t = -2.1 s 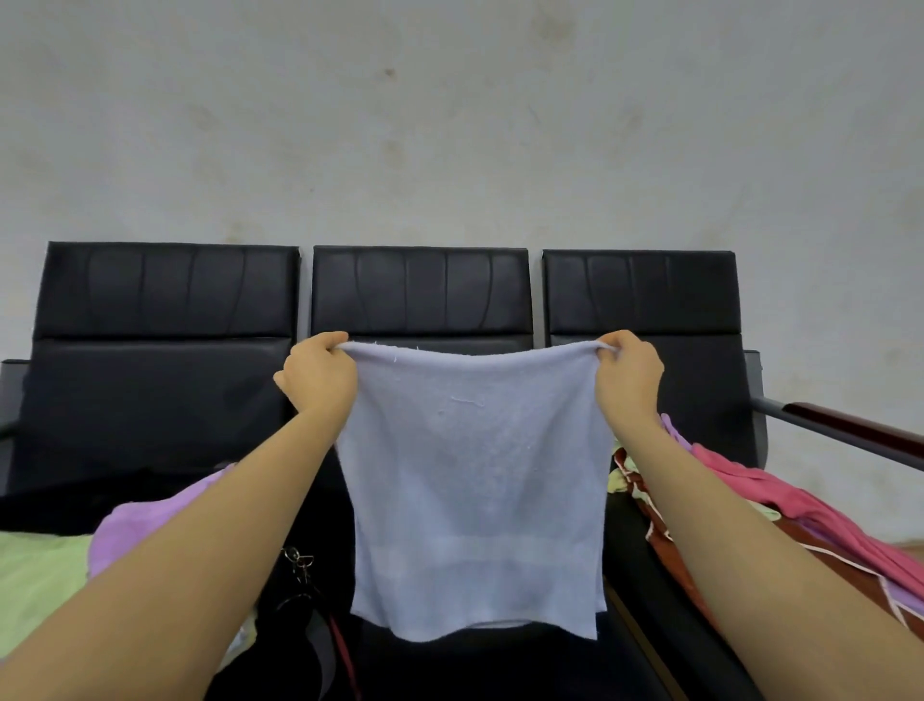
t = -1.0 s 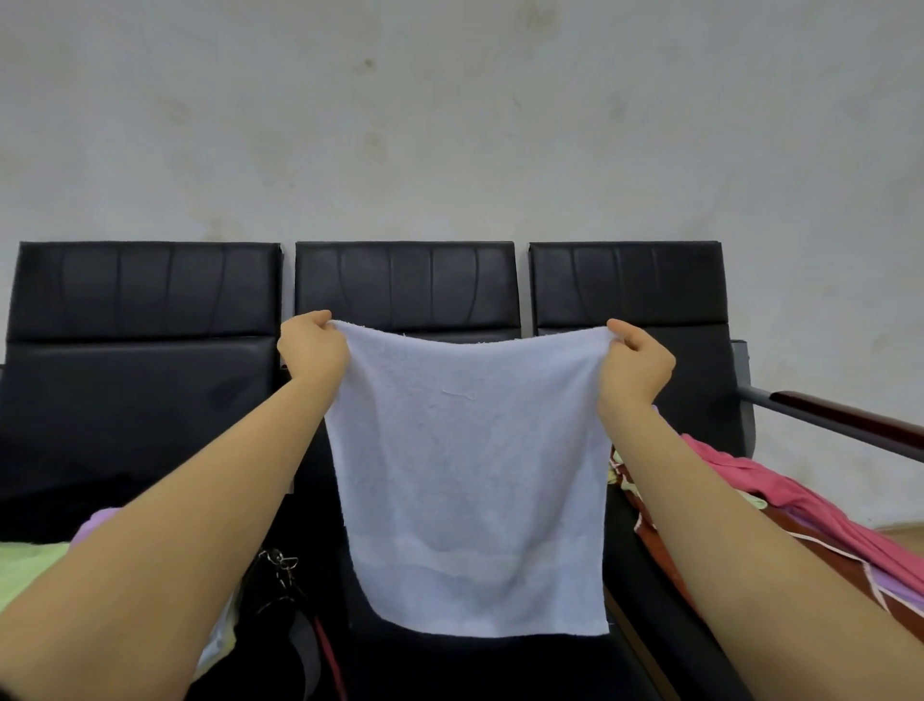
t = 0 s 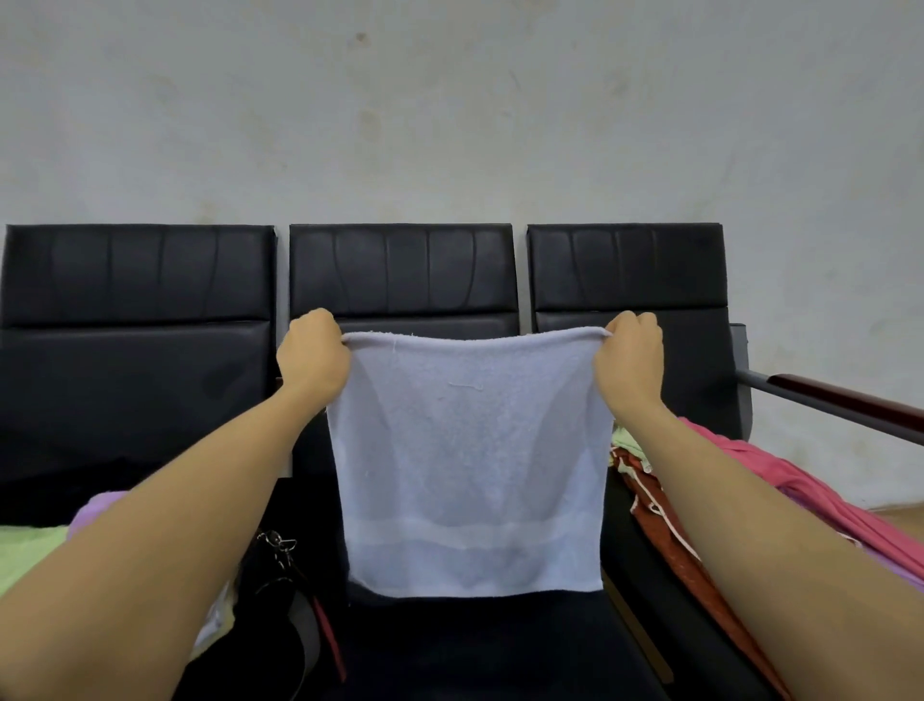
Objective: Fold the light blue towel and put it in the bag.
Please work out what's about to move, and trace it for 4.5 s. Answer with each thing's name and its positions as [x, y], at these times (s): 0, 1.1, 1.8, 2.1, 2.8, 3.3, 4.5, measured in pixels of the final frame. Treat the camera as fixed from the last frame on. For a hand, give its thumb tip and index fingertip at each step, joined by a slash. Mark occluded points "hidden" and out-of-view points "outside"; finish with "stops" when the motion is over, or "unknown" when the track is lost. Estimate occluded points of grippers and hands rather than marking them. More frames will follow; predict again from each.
light blue towel: [471, 465] [463, 476] [472, 490] [485, 555] [479, 553] [472, 563] [437, 604]
left hand: [314, 346]/[331, 350] [374, 388]/[382, 369] [354, 461]/[373, 461] [361, 500]/[368, 523] [370, 526]/[369, 516] [383, 551]/[368, 523] [410, 527]/[410, 503]
right hand: [618, 339]/[610, 333] [566, 395]/[555, 388] [596, 431]/[589, 430] [610, 465]/[600, 474] [568, 473]/[567, 487] [535, 505]/[546, 481] [436, 579]/[436, 567]

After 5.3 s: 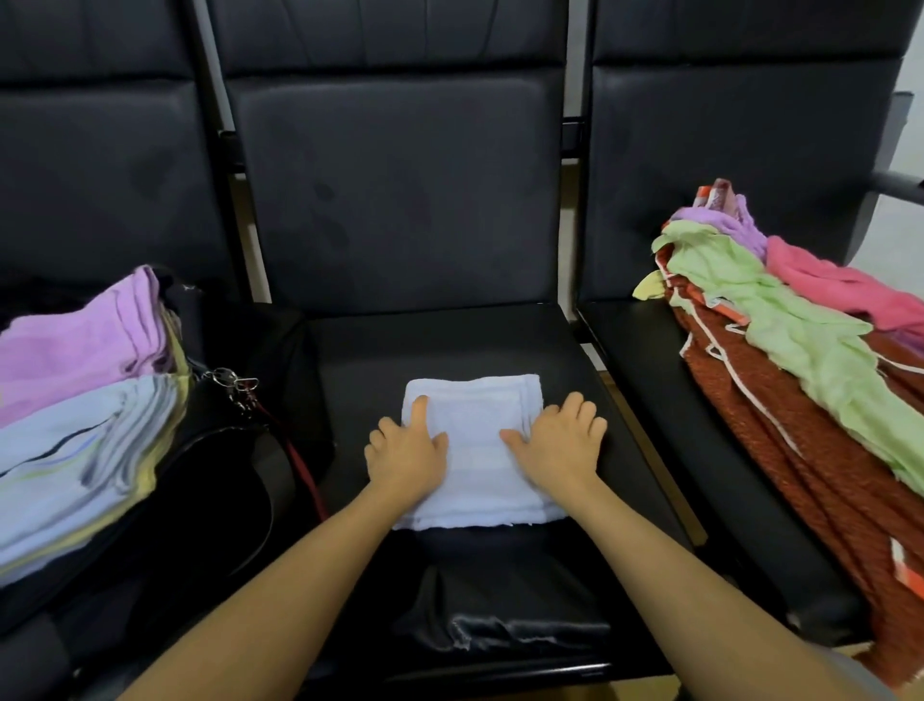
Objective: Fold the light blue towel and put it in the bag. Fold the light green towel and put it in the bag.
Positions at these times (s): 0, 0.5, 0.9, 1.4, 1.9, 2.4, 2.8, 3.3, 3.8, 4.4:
light blue towel: [476, 452] [397, 420] [17, 389] outside outside outside outside hidden hidden hidden
light green striped towel: [801, 340] [801, 340] [801, 340] [801, 340] [801, 340] [801, 340] [801, 340] [801, 340] [889, 425] [916, 426]
left hand: [439, 431]/[418, 396] [363, 373]/[360, 344] [113, 319]/[117, 261] outside outside outside [131, 340]/[160, 324] [581, 345]/[597, 342] [760, 366]/[774, 366] [765, 365]/[788, 358]
right hand: [507, 421]/[549, 423] [448, 361]/[477, 330] [234, 267]/[274, 230] outside outside outside [252, 340]/[254, 355] [642, 353]/[628, 355] [813, 394]/[847, 382] [813, 349]/[806, 355]

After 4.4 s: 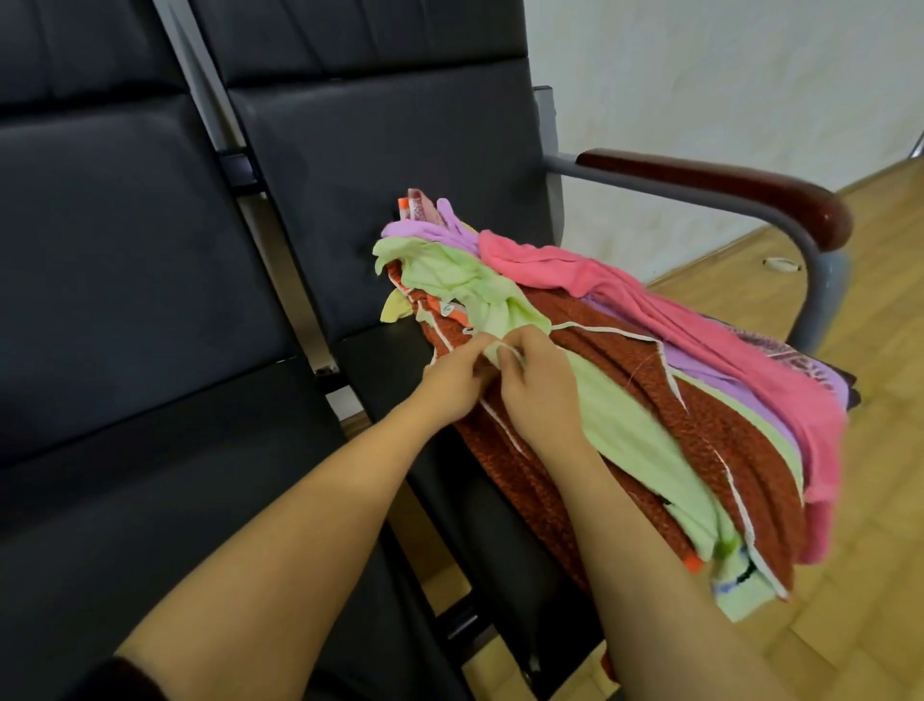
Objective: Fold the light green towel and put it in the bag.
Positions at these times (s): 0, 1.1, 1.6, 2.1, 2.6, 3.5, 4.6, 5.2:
light green striped towel: [592, 397] outside outside outside outside outside hidden hidden
left hand: [486, 368]/[505, 354] [45, 597]/[86, 572] [120, 608]/[45, 560] [80, 635]/[64, 618] [9, 646]/outside outside/[5, 538] outside outside
right hand: [505, 347]/[504, 354] [184, 537]/[217, 517] [173, 578]/[210, 510] [266, 502]/[265, 486] [227, 483]/[225, 492] [32, 593]/[57, 596] [38, 470]/outside outside

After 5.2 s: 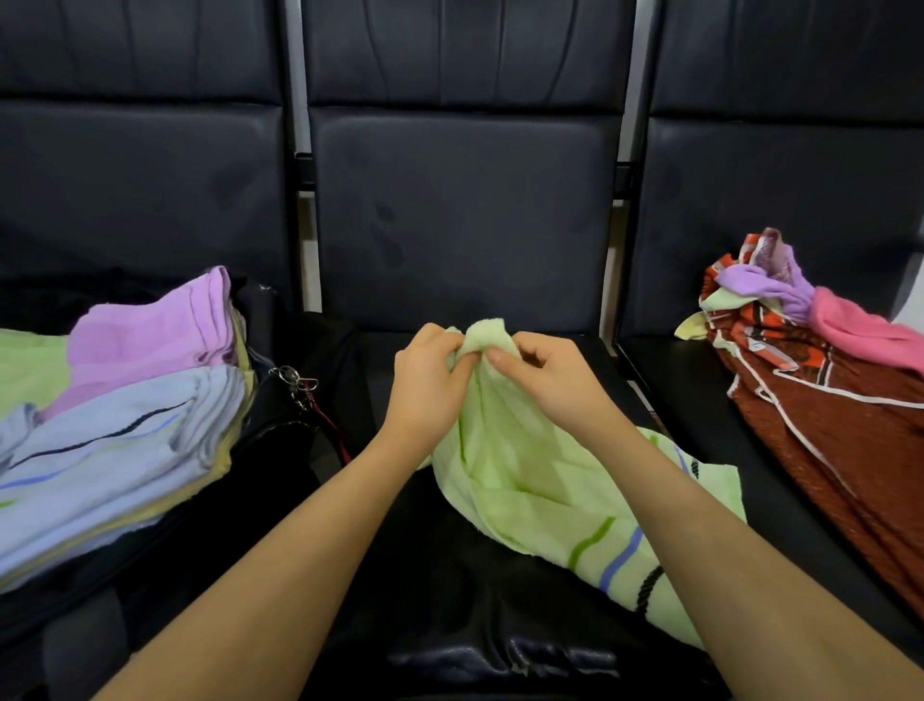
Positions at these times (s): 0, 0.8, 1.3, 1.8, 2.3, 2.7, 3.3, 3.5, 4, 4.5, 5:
light green striped towel: [556, 484] [538, 386] [509, 355] [537, 337] [555, 294] [549, 316] [526, 264] [522, 272] [527, 290] [550, 273] [557, 241]
left hand: [473, 347]/[473, 349] [416, 164]/[418, 126] [343, 134]/[375, 98] [344, 90]/[352, 56] outside [286, 11]/outside [283, 23]/[319, 38] [269, 10]/[294, 36] [287, 65]/[295, 62] [357, 87]/[382, 77] [423, 111]/[436, 113]
right hand: [487, 351]/[518, 377] [647, 185]/[665, 205] [702, 144]/[708, 165] [804, 70]/[809, 78] outside outside [844, 55]/[814, 41] [850, 45]/[818, 22] [829, 89]/[801, 78] [851, 55]/[799, 43] [756, 135]/[734, 104]

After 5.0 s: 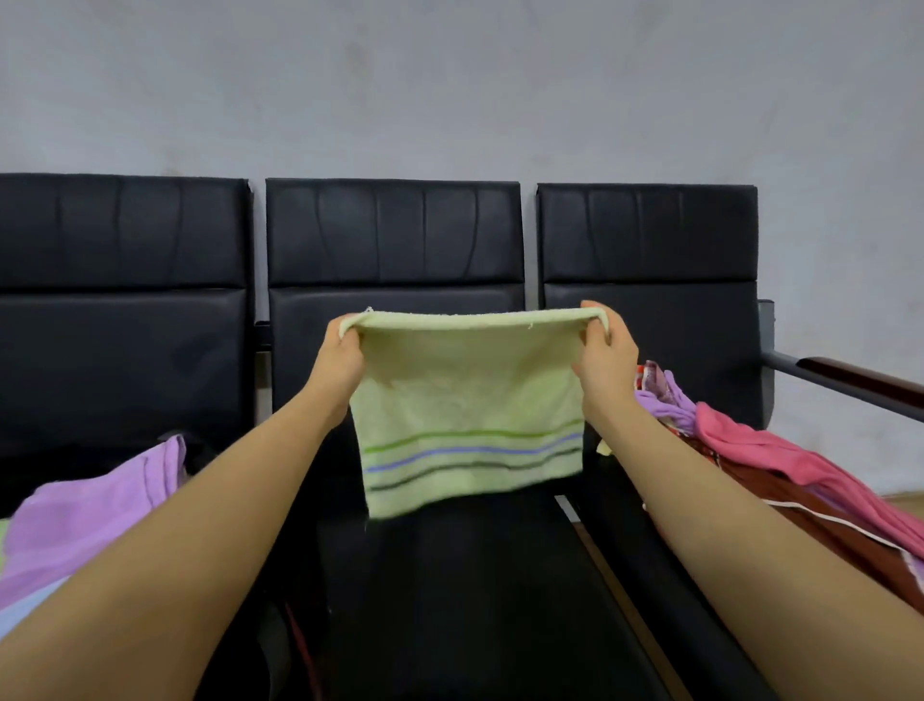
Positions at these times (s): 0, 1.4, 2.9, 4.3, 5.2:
light green striped towel: [469, 405] [469, 628] [465, 598] [459, 598] [474, 611]
left hand: [359, 318]/[370, 316] [354, 586]/[360, 567] [344, 558]/[345, 535] [360, 597]/[373, 553] [425, 546]/[435, 515]
right hand: [595, 327]/[578, 306] [567, 533]/[570, 522] [571, 516]/[571, 503] [467, 598]/[460, 555] [506, 582]/[498, 541]

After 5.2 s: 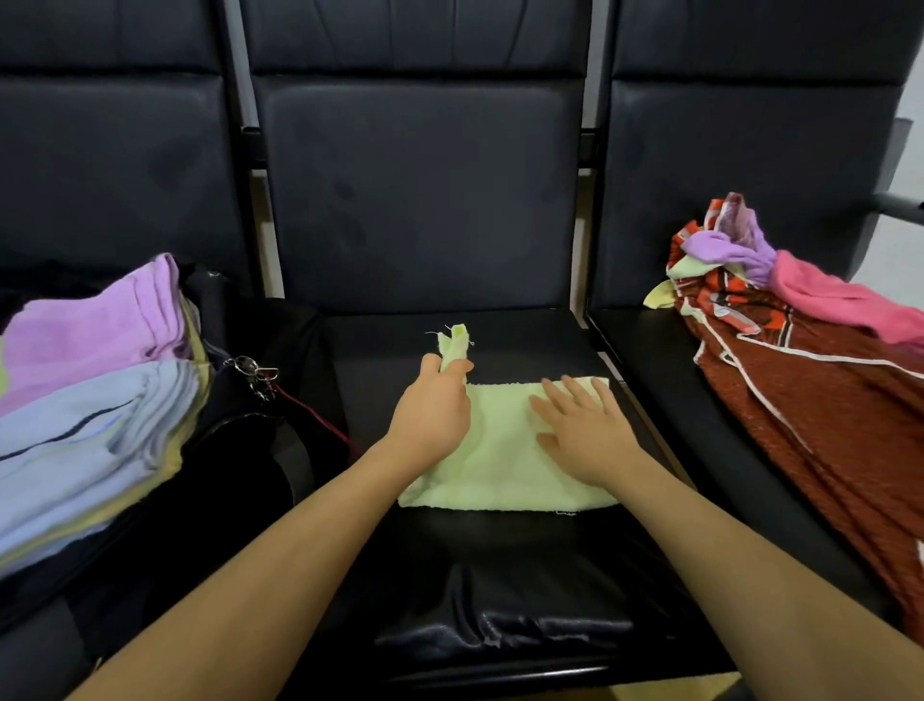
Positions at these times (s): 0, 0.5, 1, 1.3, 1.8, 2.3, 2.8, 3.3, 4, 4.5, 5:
light green striped towel: [502, 448] [559, 459] [542, 449] [528, 444] [419, 370] [13, 319] outside outside outside outside hidden
left hand: [453, 383]/[464, 353] [580, 405]/[582, 356] [501, 425]/[483, 391] [475, 417]/[481, 384] [345, 344]/[360, 285] outside outside outside outside [135, 293]/[160, 276] [608, 295]/[615, 306]
right hand: [538, 424]/[531, 385] [620, 383]/[602, 388] [561, 425]/[603, 420] [559, 407]/[575, 395] [467, 318]/[486, 302] [113, 243]/[143, 224] outside outside outside/[11, 326] [258, 274]/[253, 286] [687, 301]/[666, 310]

